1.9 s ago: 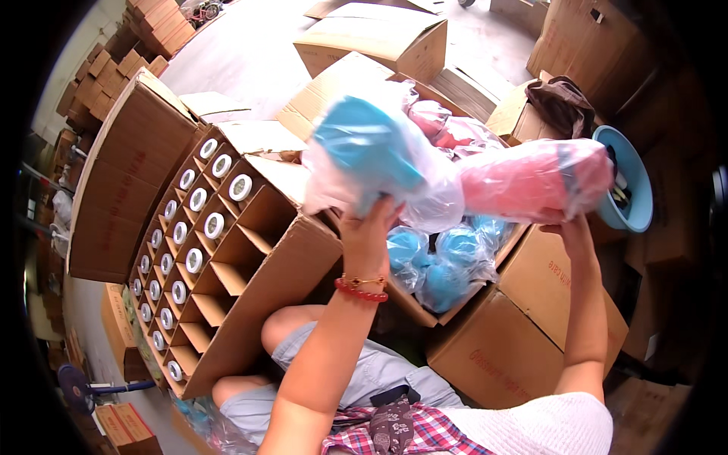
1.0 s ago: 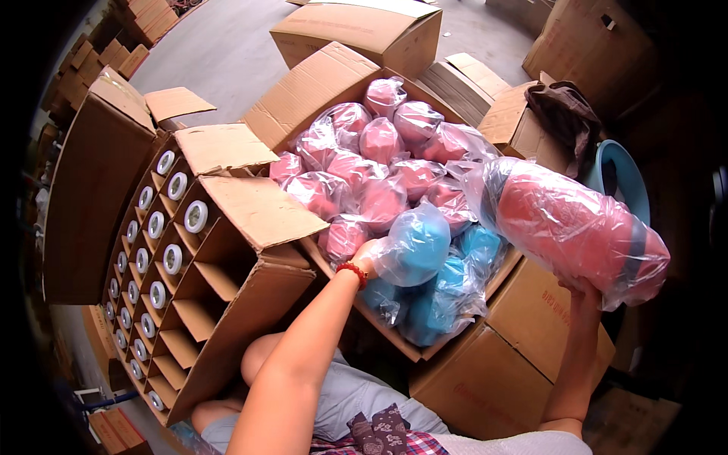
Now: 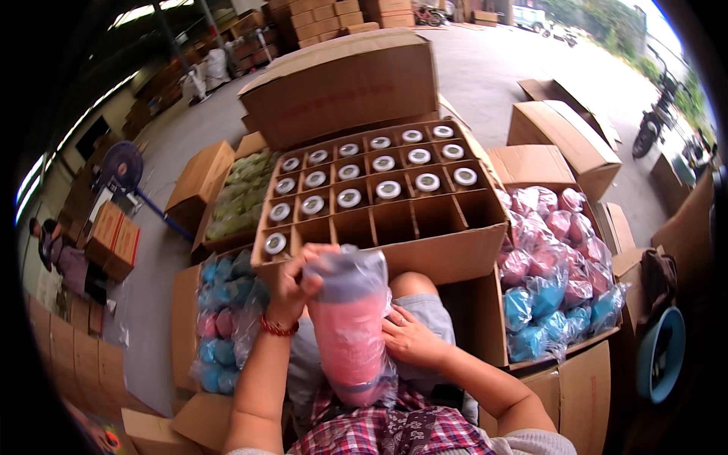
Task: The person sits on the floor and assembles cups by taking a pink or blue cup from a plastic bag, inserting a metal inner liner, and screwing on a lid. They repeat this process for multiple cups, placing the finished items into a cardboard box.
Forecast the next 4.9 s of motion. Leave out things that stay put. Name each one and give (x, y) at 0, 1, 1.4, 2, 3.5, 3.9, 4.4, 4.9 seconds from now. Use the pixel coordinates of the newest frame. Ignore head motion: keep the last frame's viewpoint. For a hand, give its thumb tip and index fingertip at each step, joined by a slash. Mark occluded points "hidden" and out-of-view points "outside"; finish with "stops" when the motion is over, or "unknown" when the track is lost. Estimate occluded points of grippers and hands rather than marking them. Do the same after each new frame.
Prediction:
pink cup shell: (350, 336) (322, 329) (330, 313) (306, 307) (313, 311) stops
purple-gray screw lid of pink cup: (345, 276) (291, 285) (301, 269) (299, 265) (287, 262) (295, 240) (215, 271) (229, 250)
silver inner liner: (275, 243) (275, 243) (275, 243) (275, 243) (275, 243) (275, 243) (282, 244) (238, 220)
clear plastic bag of pink cup: (353, 324) (346, 362) stops
left hand: (316, 280)/(323, 256) (259, 277)/(280, 258) (281, 265)/(308, 264) (272, 269)/(287, 248) (339, 258)/(320, 211) (313, 257)/(301, 217) (225, 274)/(234, 261) (247, 249)/(260, 231)
right hand: (388, 344)/(375, 333) (296, 243)/(299, 275) (306, 250)/(298, 256) (322, 226)/(310, 237) (277, 236)/(269, 260) (273, 209)/(268, 219) (296, 249)/(289, 239) (270, 225)/(258, 213)

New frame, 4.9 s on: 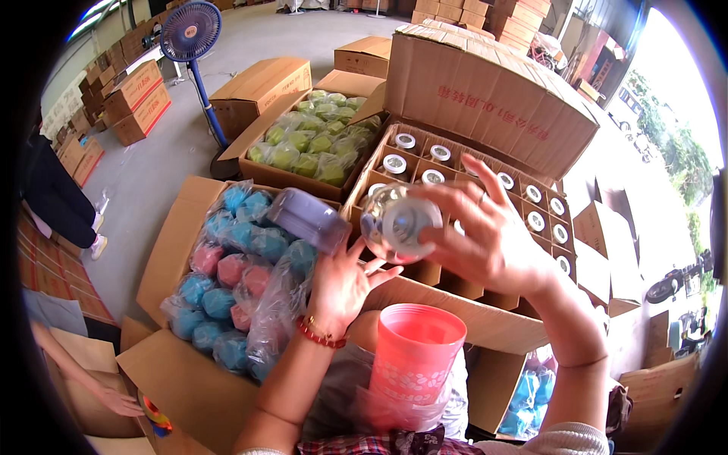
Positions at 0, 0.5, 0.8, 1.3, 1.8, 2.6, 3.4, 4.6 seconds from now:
purple-gray screw lid of pink cup: (309, 221) (390, 182) (385, 184) (381, 204) (362, 207) (439, 290) (435, 311) (438, 314)
silver inner liner: (398, 224) (456, 223) (449, 231) (444, 249) (433, 297) (431, 324) hidden hidden
left hand: (340, 234)/(366, 218) (428, 216)/(459, 190) (425, 201)/(461, 196) (417, 226)/(435, 220) (349, 227)/(372, 210) (416, 300)/(430, 261) (417, 317)/(425, 299) (403, 301)/(424, 294)
right hand: (435, 253)/(433, 232) (466, 291)/(439, 274) (481, 280)/(481, 240) (476, 193)/(457, 195) (459, 300)/(435, 255) (471, 296)/(445, 266) (463, 334)/(447, 305) (479, 299)/(456, 294)

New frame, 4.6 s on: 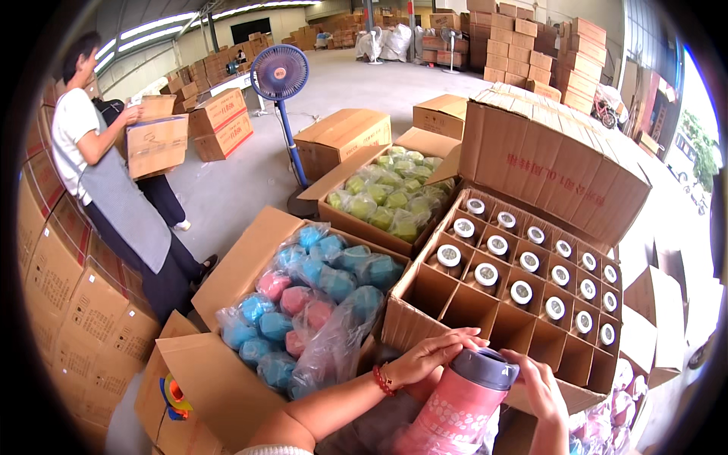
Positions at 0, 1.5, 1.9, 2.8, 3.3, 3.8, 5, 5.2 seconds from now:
pink cup shell: (455, 415) (461, 406) (461, 409) (457, 408) (463, 396) (469, 394) outside outside
purple-gray screw lid of pink cup: (486, 366) (482, 365) (484, 367) (493, 372) (494, 368) (504, 371) outside outside
left hand: (458, 349)/(478, 346) (461, 347)/(472, 349) (459, 355)/(475, 355) (473, 360)/(488, 361) (471, 354)/(487, 357) (495, 372)/(508, 367) (493, 433)/(506, 431) (486, 446)/(499, 441)
right hand: (524, 358)/(506, 353) (528, 352)/(503, 352) (529, 356)/(505, 357) (530, 352)/(498, 353) (527, 346)/(498, 348) (524, 340)/(500, 339) outside outside

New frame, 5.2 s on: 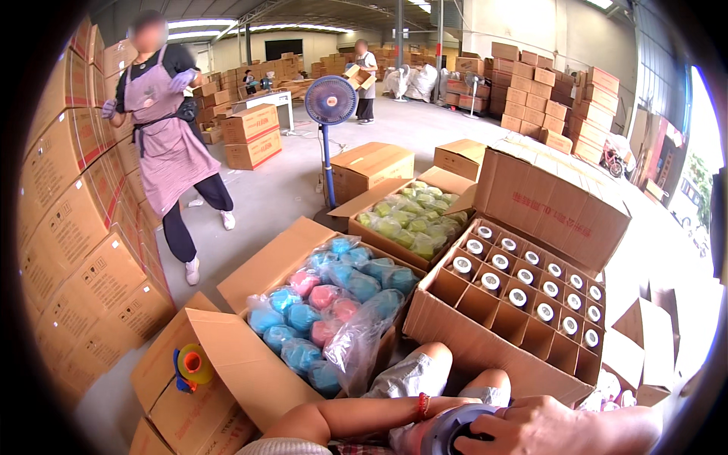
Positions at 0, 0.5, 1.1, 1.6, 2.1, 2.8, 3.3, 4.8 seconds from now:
pink cup shell: (419, 439) (446, 415) (431, 407) (405, 389) (415, 385) (415, 384) (406, 272) (368, 325)
purple-gray screw lid of pink cup: (457, 430) (485, 387) (470, 356) hidden hidden hidden hidden hidden
clear plastic bag of pink cup: hidden (417, 444) (438, 393) (404, 384) (415, 383) (415, 381) (407, 272) (368, 324)
empty clear plastic bag: (361, 341) (361, 341) (361, 341) (361, 341) (361, 341) (352, 327) (312, 336) (262, 341)
left hand: (490, 409)/(500, 409) (432, 378)/(445, 379) (457, 358)/(462, 350) (402, 307)/(403, 313) (421, 311)/(417, 316) (401, 312)/(395, 300) (282, 310)/(286, 312) (254, 361)/(249, 353)
right hand: (491, 453)/(477, 441) (491, 387)/(489, 377) (502, 340)/(483, 337) (459, 413)/(433, 398) (414, 417)/(383, 408) (435, 403)/(424, 395) (424, 279)/(426, 277) (388, 333)/(388, 334)

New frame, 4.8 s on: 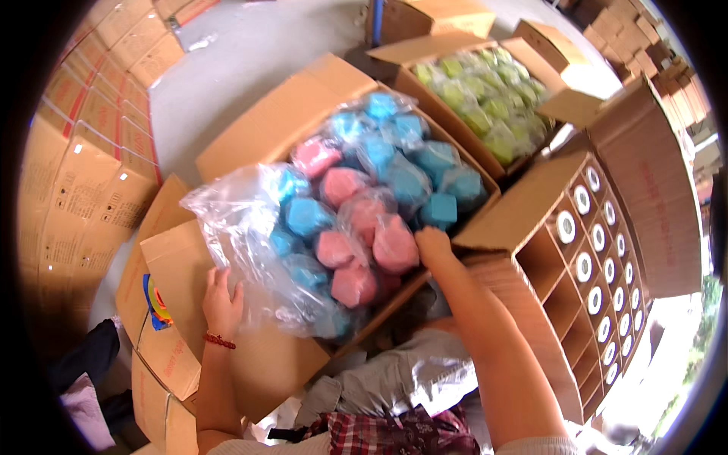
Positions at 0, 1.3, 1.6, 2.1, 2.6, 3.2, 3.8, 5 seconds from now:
empty clear plastic bag: (250, 245) (246, 262) (270, 259) (413, 396) (420, 299) (407, 179) (368, 198) (421, 221)
left hand: (236, 289)/(229, 276) (260, 297)/(265, 299) (289, 301)/(294, 295) (403, 396)/(406, 367) (392, 299)/(397, 284) (419, 226)/(421, 213) (383, 245)/(396, 235) (346, 148)/(346, 150)
right hand: (420, 246)/(420, 246) (352, 298)/(349, 269) (363, 311)/(372, 278) (414, 384)/(407, 375) (475, 437)/(473, 430) (501, 435)/(500, 429) (502, 448)/(502, 443) (545, 399)/(543, 394)

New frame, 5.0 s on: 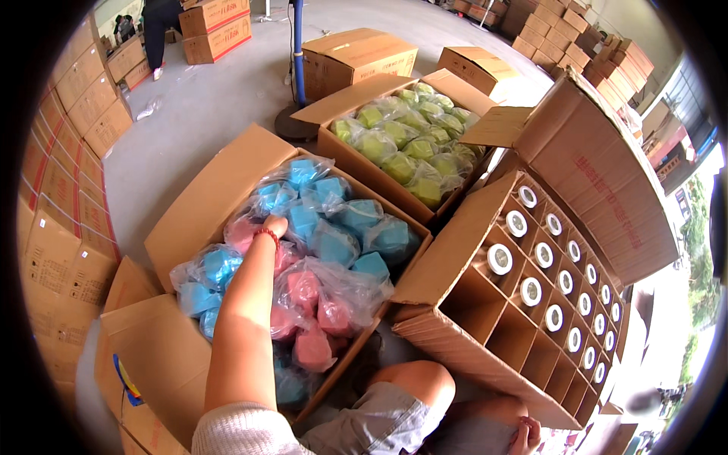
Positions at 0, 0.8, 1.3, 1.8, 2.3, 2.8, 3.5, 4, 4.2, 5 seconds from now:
blue cup shell: (274, 199) (273, 200) (277, 197) (277, 192) (284, 200) (264, 177) outside outside outside outside
clear plastic bag of blue cup: (274, 199) (270, 201) (273, 198) (271, 194) (278, 203) (252, 176) (444, 450) outside outside outside
purple-gray screw lid of blue cup: hidden hidden hidden hidden hidden hidden (542, 384) (525, 412) (520, 420) (544, 429)
left hand: (282, 218)/(282, 219) (278, 223)/(269, 227) (285, 215)/(271, 223) (284, 211)/(276, 221) (292, 218)/(289, 230) (279, 198)/(265, 202) outside/(458, 430) outside/(449, 421) outside/(421, 440) outside/(592, 429)
right hand: (526, 422)/(523, 417) (526, 428)/(525, 422) (526, 428)/(526, 423) (525, 429)/(526, 424) (529, 427)/(528, 423) (529, 419)/(528, 414) (569, 380)/(539, 365) (499, 414)/(502, 415) (500, 409)/(496, 416) (553, 363)/(527, 362)

